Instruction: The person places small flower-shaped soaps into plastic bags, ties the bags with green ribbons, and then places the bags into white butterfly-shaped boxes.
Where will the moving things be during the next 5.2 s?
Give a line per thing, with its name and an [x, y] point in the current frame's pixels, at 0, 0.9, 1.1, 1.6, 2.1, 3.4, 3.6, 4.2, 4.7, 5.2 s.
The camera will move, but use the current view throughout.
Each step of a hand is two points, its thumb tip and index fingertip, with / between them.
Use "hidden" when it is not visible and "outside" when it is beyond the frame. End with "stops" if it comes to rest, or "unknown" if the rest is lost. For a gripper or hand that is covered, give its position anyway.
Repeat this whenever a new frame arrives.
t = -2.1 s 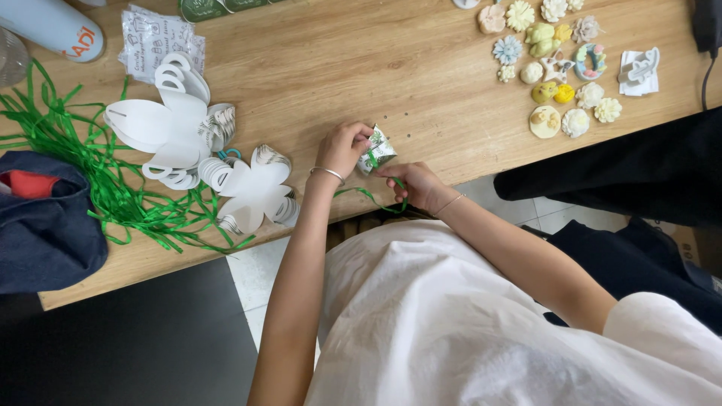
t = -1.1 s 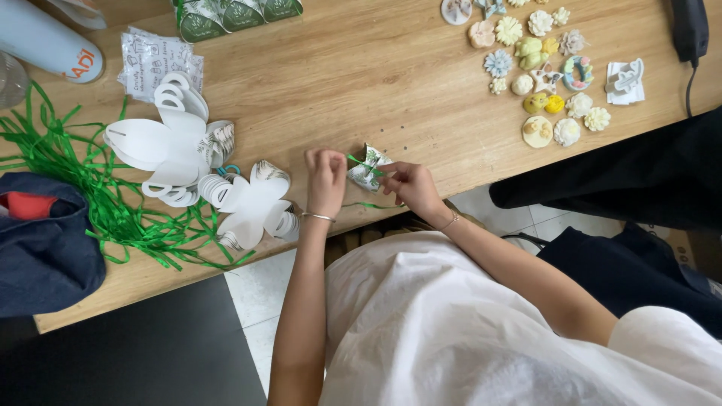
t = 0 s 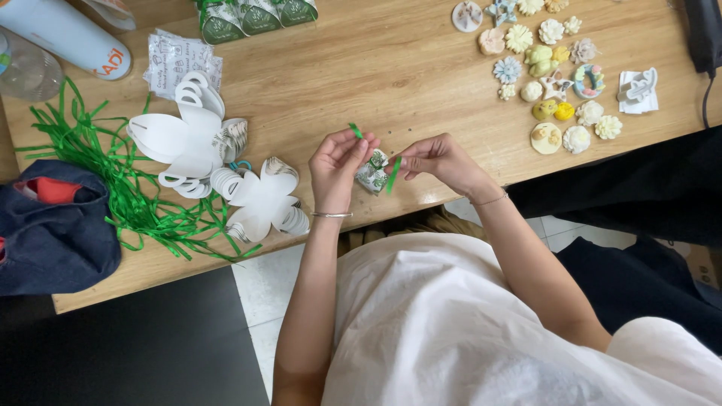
green ribbon: [391, 173] [390, 136] [401, 135] [394, 131] [393, 150] [382, 154] [374, 162] [370, 167] [378, 148] [386, 137]
left hand: [363, 142]/[358, 130] [391, 139]/[385, 135] [399, 141]/[394, 137] [390, 154]/[385, 147] [384, 153]/[378, 153] [327, 177]/[322, 182] [320, 202]/[315, 205] [302, 195]/[295, 199] [299, 175]/[292, 181] [355, 165]/[340, 139]
right hand: [404, 166]/[393, 163] [384, 155]/[383, 150] [388, 151]/[388, 156] [395, 146]/[389, 150] [392, 160]/[390, 142] [429, 127]/[431, 136] [434, 118]/[432, 124] [434, 122]/[437, 127] [454, 100]/[458, 106] [426, 130]/[442, 96]

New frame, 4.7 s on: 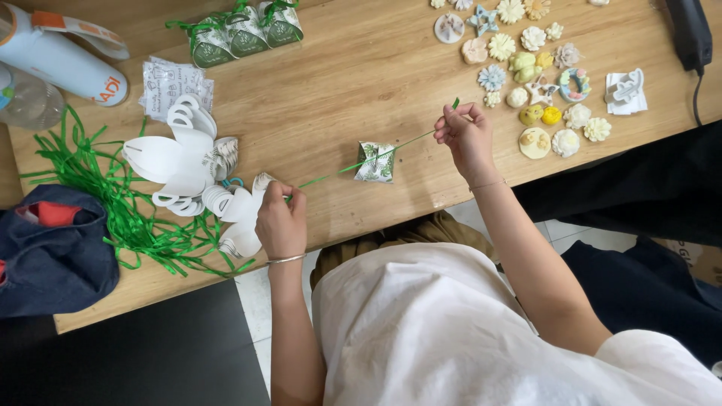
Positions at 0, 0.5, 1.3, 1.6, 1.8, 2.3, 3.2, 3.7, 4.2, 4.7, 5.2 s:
left hand: [297, 189]/[291, 196] [354, 176]/[337, 151] [368, 163]/[373, 159] [360, 172]/[368, 167] [361, 171]/[366, 168] [353, 175]/[346, 176] [370, 156]/[368, 145] [367, 154]/[362, 146] [364, 154]/[358, 145] [370, 156]/[358, 148] [367, 158]/[366, 153]
right hand: [450, 107]/[454, 112] [423, 138]/[437, 103] [390, 167]/[386, 158] [391, 174]/[387, 167] [385, 168]/[388, 165] [394, 168]/[402, 173] [385, 141]/[380, 142] [384, 140]/[381, 138] [381, 140]/[377, 139] [378, 154]/[370, 147] [377, 161]/[374, 147]

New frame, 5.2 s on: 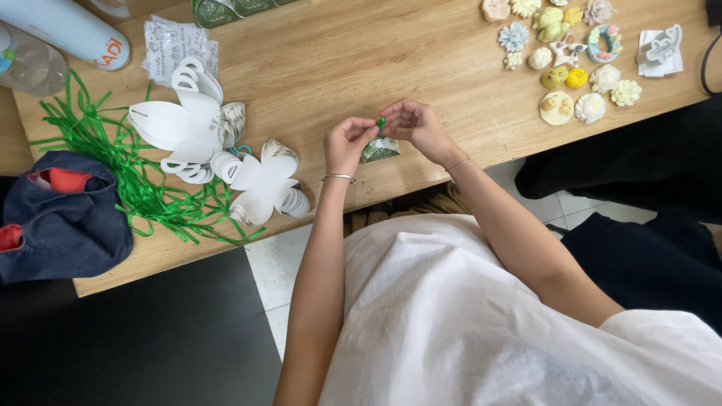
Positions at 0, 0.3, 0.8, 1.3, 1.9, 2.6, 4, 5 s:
green and white folded gift box: [380, 148] [380, 148] [380, 148] [380, 148] [380, 148] [380, 148] [380, 148] [363, 99]
green ribbon: [381, 123] [376, 126] [380, 128] [378, 128] [374, 133] [372, 133] [371, 125] [368, 94]
left hand: [376, 129]/[375, 123] [377, 128]/[369, 118] [373, 131]/[374, 125] [375, 133]/[377, 128] [380, 136]/[377, 132] [367, 132]/[368, 125] [363, 145]/[355, 149] [360, 191]/[357, 188]
right hand: [387, 131]/[383, 117] [386, 124]/[383, 118] [385, 123]/[384, 116] [384, 119]/[385, 112] [383, 122]/[384, 114] [379, 122]/[372, 122] [385, 101]/[385, 105] [380, 101]/[372, 94]

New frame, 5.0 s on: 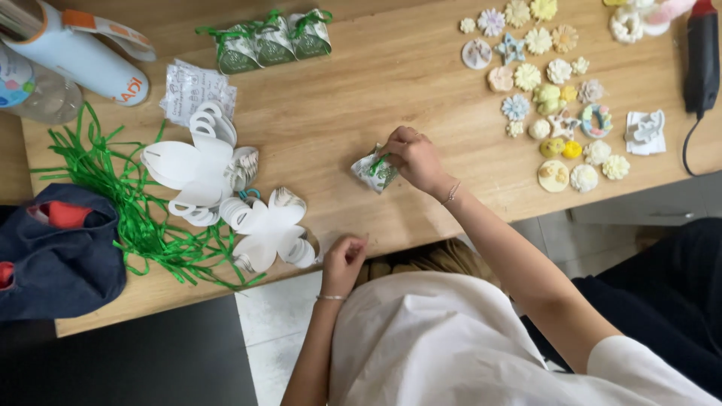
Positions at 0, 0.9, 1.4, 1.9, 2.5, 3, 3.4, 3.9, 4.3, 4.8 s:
green and white folded gift box: [376, 169] [356, 89] [347, 54] stops
green ribbon: [379, 161] [355, 81] [342, 37] stops
white butterfly-shaped unfolded box: [271, 230] [271, 230] [281, 226] [280, 260] [406, 240] [410, 214] [406, 226] [406, 226] [396, 244] [370, 292]
small printed plastic bag: hidden hidden hidden hidden hidden hidden hidden [199, 95] [190, 99] [265, 139]
left hand: [365, 247]/[363, 244] [358, 255]/[357, 249] [313, 248]/[296, 240] [271, 265]/[268, 264] [405, 313]/[412, 295] [419, 255]/[422, 237] [297, 149]/[282, 131] [236, 104]/[202, 87] [225, 103]/[228, 103] [241, 127]/[236, 132]
right hand: [389, 163]/[381, 158] [349, 10]/outside [375, 71]/[376, 39] [389, 207]/[383, 202] [447, 253]/[444, 246] [465, 258]/[461, 248] [458, 245]/[454, 236] [463, 233]/[460, 225] unknown

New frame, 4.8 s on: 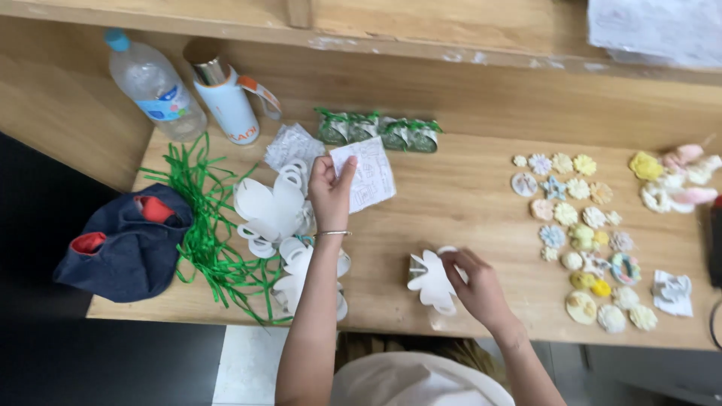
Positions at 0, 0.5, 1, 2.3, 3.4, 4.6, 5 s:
white butterfly-shaped unfolded box: [437, 279] [513, 281] stops
small printed plastic bag: [363, 174] [450, 269] [467, 287] [458, 277] [482, 307] [459, 293] [464, 279]
small cream flower soap: [549, 254] [549, 254] [549, 254] [549, 254] [549, 254] [537, 245] [523, 248]
left hand: [351, 161]/[345, 164] [442, 257]/[441, 253] [437, 267]/[423, 243] [467, 300]/[456, 297] [466, 327]/[485, 273] [458, 312]/[458, 262] [463, 301]/[459, 249]
right hand: [447, 266]/[444, 259] [470, 256]/[461, 246] [490, 274]/[487, 270] [476, 293]/[487, 282] [474, 319]/[467, 293] [532, 245]/[547, 244] [517, 258]/[530, 242]

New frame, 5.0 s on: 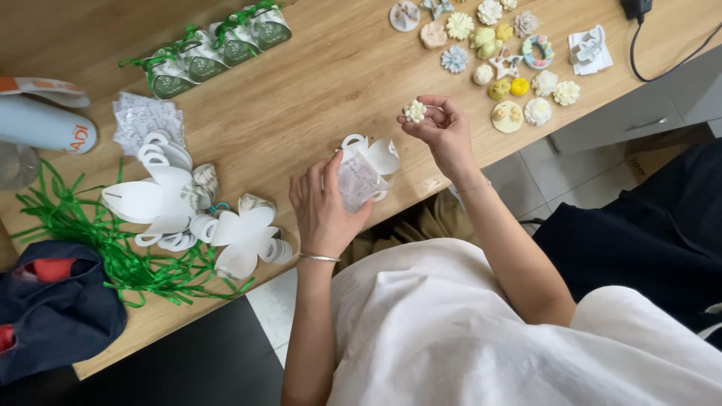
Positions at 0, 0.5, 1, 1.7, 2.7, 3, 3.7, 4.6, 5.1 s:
small printed plastic bag: [358, 180] [339, 185] [343, 181] [338, 168] [327, 157] [358, 165] [365, 175] [353, 174] [367, 173]
small cream flower soap: [415, 111] [373, 118] [362, 125] [360, 120] [344, 145] [355, 159] [356, 177] [330, 194] [360, 190]
left hand: [368, 201]/[337, 152] [358, 204]/[312, 150] [358, 201]/[308, 144] [352, 194]/[306, 134] [339, 181]/[305, 115] [358, 188]/[330, 121] [349, 185]/[356, 173] [351, 187]/[346, 166] [362, 198]/[304, 148]
right hand: [410, 125]/[418, 100] [394, 135]/[378, 100] [383, 127]/[367, 103] [377, 131]/[366, 105] [365, 156]/[354, 131] [378, 166]/[364, 143] [382, 182]/[378, 169] [434, 134]/[411, 121] [388, 167]/[382, 136]

